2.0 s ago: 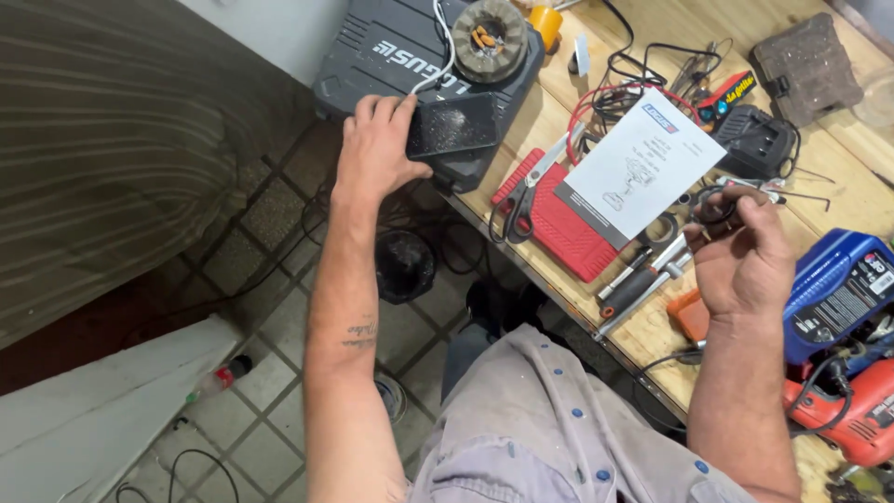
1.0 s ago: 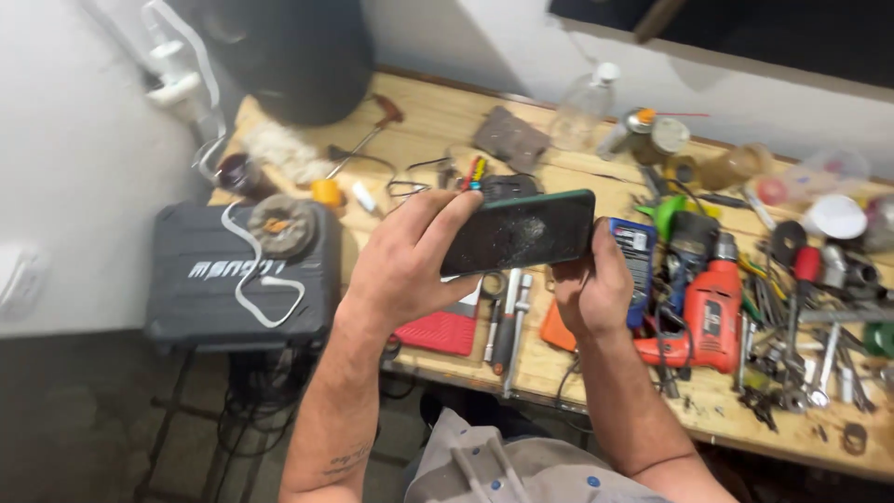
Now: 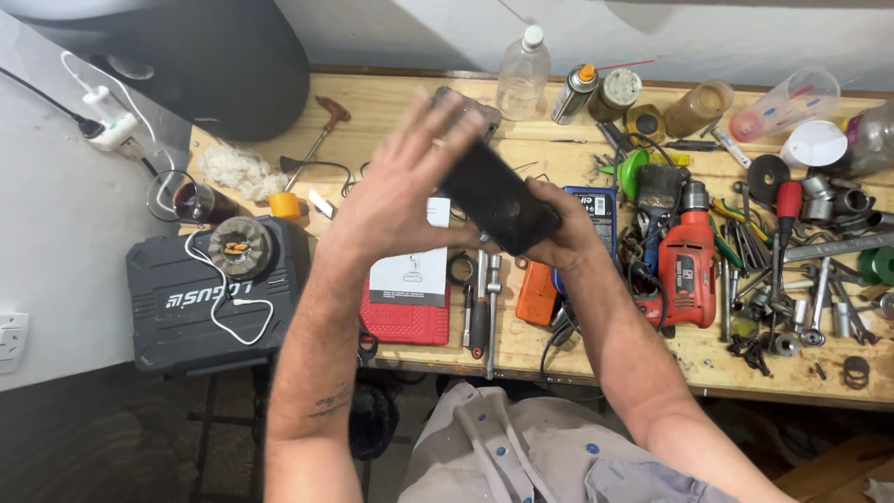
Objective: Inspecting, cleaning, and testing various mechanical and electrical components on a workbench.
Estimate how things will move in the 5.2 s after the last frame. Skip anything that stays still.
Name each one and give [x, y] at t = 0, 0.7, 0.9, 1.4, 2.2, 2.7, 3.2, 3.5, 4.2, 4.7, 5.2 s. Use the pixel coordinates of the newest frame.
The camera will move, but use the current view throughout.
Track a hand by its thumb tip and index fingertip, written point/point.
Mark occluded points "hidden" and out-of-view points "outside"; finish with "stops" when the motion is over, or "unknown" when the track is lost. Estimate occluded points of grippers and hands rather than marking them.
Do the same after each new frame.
black smartphone: [494, 196] [497, 163] [476, 182] [436, 172] [168, 302] [165, 310] [161, 315] [161, 315] [161, 315] hidden hidden
small dark metal rings: hidden hidden hidden hidden [385, 250] [395, 263] [422, 248] [428, 233] [413, 232] [331, 372] outside
left hand: [479, 235]/[474, 119] [547, 247]/[558, 160] [430, 89]/[371, 28] [494, 343]/[494, 318] [222, 314]/[160, 319] [206, 311]/[146, 332] [296, 292]/[271, 283] [426, 241]/[416, 208] [411, 245]/[402, 217] [335, 378]/[318, 370] outside
right hand: [528, 182]/[494, 190] [534, 163]/[497, 158] [515, 173]/[471, 176] [473, 150]/[435, 168] [388, 248]/[377, 239] [399, 271]/[392, 254] [426, 255]/[418, 237] [433, 247]/[425, 225] [419, 238]/[410, 213] [338, 370]/[331, 355] outside

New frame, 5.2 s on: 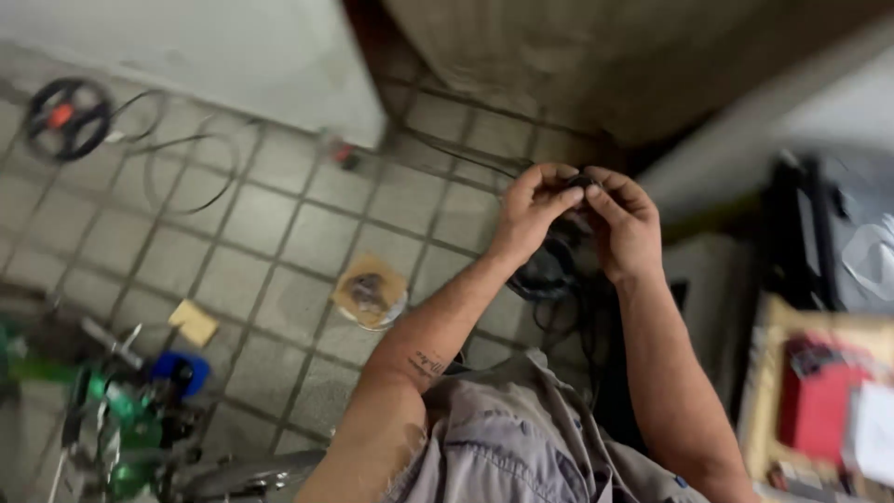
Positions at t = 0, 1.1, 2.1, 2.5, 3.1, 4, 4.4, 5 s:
small dark metal rings: [581, 184] [136, 143] outside outside outside outside outside outside
left hand: [581, 197]/[571, 178] [118, 147]/[118, 145] outside outside outside outside outside outside
right hand: [589, 196]/[591, 184] [135, 133]/[134, 131] outside outside outside outside outside outside

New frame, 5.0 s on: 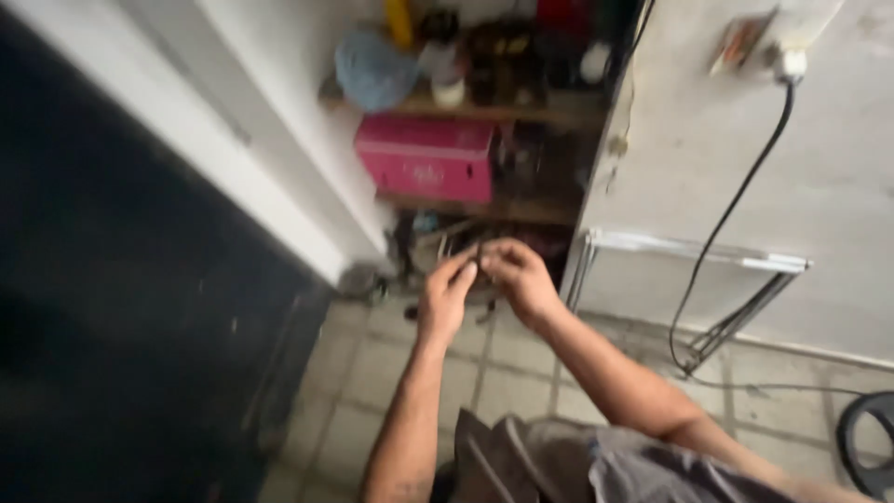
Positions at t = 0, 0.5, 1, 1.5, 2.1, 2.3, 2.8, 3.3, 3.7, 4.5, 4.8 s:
small dark metal rings: [478, 260] [439, 212] [419, 209] [413, 223] [403, 220] [401, 223] [398, 225] [392, 233] [388, 226] [401, 223] [391, 222]
left hand: [475, 264]/[476, 251] [439, 215]/[443, 200] [414, 208]/[423, 195] [409, 218]/[421, 214] [402, 221]/[410, 211] [401, 224]/[409, 213] [395, 224]/[403, 211] [389, 228]/[394, 223] [384, 226]/[390, 217] [397, 220]/[400, 213] [389, 226]/[394, 213]
right hand: [479, 263]/[485, 253] [442, 211]/[456, 205] [421, 205]/[437, 202] [415, 219]/[431, 213] [397, 216]/[413, 207] [396, 219]/[410, 210] [394, 222]/[411, 213] [389, 233]/[406, 226] [385, 226]/[400, 222] [398, 220]/[415, 219] [384, 220]/[401, 217]

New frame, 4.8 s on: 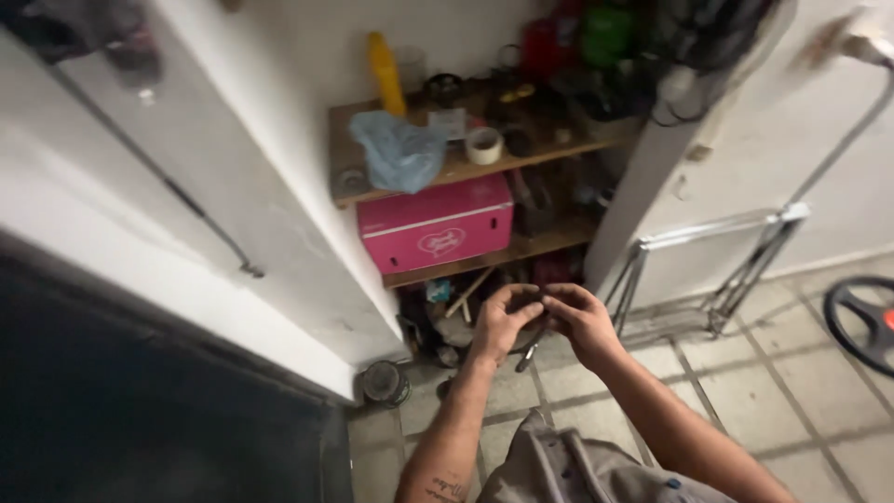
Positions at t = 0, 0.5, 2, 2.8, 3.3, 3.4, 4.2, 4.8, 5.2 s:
small dark metal rings: [542, 299] [494, 330] [526, 330] [598, 389] [567, 392] [561, 393] [564, 368] [613, 344] [609, 339]
left hand: [545, 305]/[537, 288] [496, 332]/[489, 321] [527, 327]/[531, 305] [603, 392]/[588, 377] [565, 394]/[558, 386] [558, 392]/[552, 384] [562, 369]/[559, 357] [611, 345]/[608, 337] [605, 340]/[605, 329]
right hand: [540, 300]/[546, 290] [495, 331]/[499, 318] [525, 341]/[522, 322] [605, 383]/[604, 380] [576, 391]/[568, 390] [567, 388]/[559, 386] [569, 370]/[568, 358] [620, 346]/[613, 337] [621, 332]/[608, 327]

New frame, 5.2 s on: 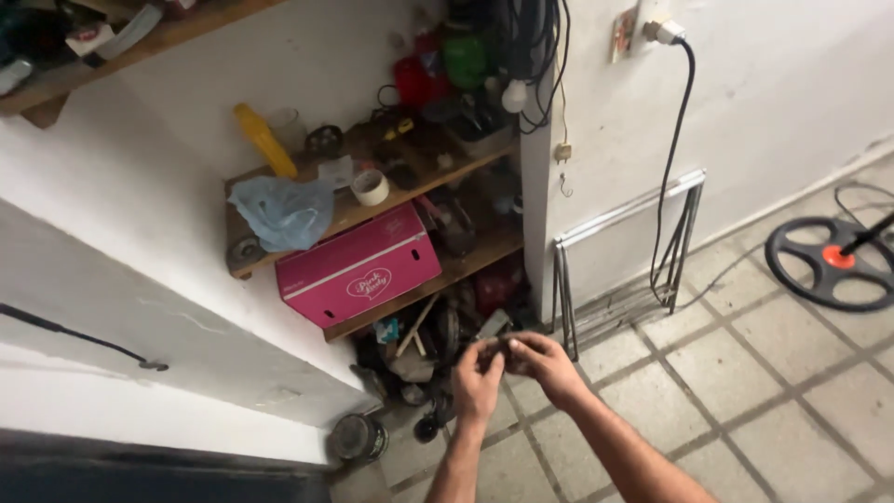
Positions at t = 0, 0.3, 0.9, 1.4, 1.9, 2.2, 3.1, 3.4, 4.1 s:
small dark metal rings: [504, 351] [491, 317] [527, 240] [508, 211] hidden hidden hidden hidden [594, 266]
left hand: [500, 353]/[500, 341] [488, 320]/[480, 311] [529, 245]/[523, 236] [504, 207]/[501, 204] [496, 152]/[484, 143] [491, 148]/[478, 139] [498, 124]/[478, 111] [494, 141]/[466, 131] [588, 308]/[552, 256]
right hand: [511, 342]/[503, 339] [502, 314]/[495, 305] [526, 238]/[530, 233] [512, 207]/[515, 204] [513, 203]/[515, 197] [512, 193]/[516, 187] [508, 188]/[512, 183] [510, 196]/[514, 191] [597, 258]/[596, 249]

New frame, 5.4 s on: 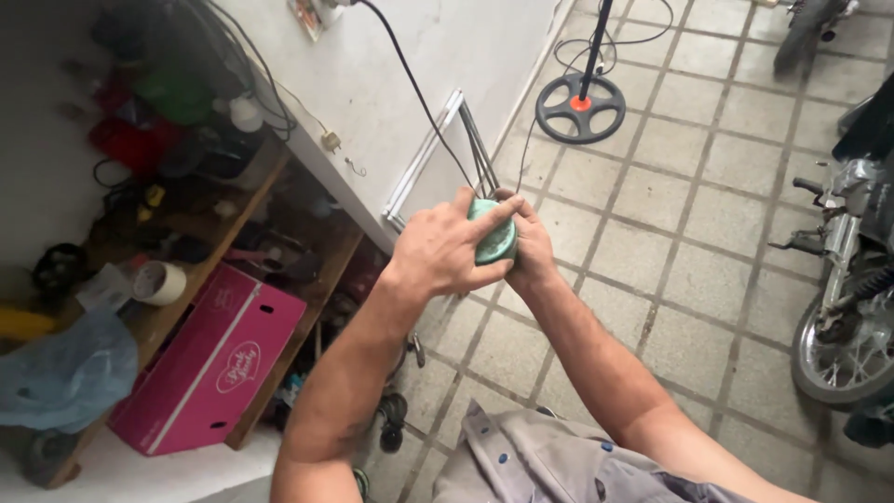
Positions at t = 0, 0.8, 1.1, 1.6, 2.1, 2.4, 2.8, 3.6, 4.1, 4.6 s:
small dark metal rings: [504, 197] [518, 216] [518, 212] [520, 219] [524, 214] [528, 212] [529, 210] [509, 215] [466, 253] [461, 263]
green plastic jar: [496, 245] [507, 259] [501, 243] [504, 254] [510, 252] [511, 252] [500, 239] [488, 258] [475, 274] [458, 262]
green jar lid: [487, 231] [503, 243] [496, 224] [508, 234] [513, 231] [510, 232] [476, 181] [452, 256] [438, 264] [421, 262]
left hand: [514, 266]/[519, 200] [522, 276]/[538, 222] [534, 227]/[494, 196] [523, 261]/[508, 213] [529, 259]/[512, 209] [498, 281]/[539, 217] [503, 190]/[481, 160] [470, 257]/[435, 227] [458, 263]/[424, 239] [442, 258]/[408, 234]
right hand: [503, 205]/[499, 196] [515, 216]/[511, 204] [513, 206]/[510, 197] [513, 210]/[508, 202] [516, 206]/[512, 197] [518, 203]/[512, 193] [516, 202]/[511, 193] [507, 206]/[500, 197] [472, 268]/[463, 252] [485, 310]/[455, 210]

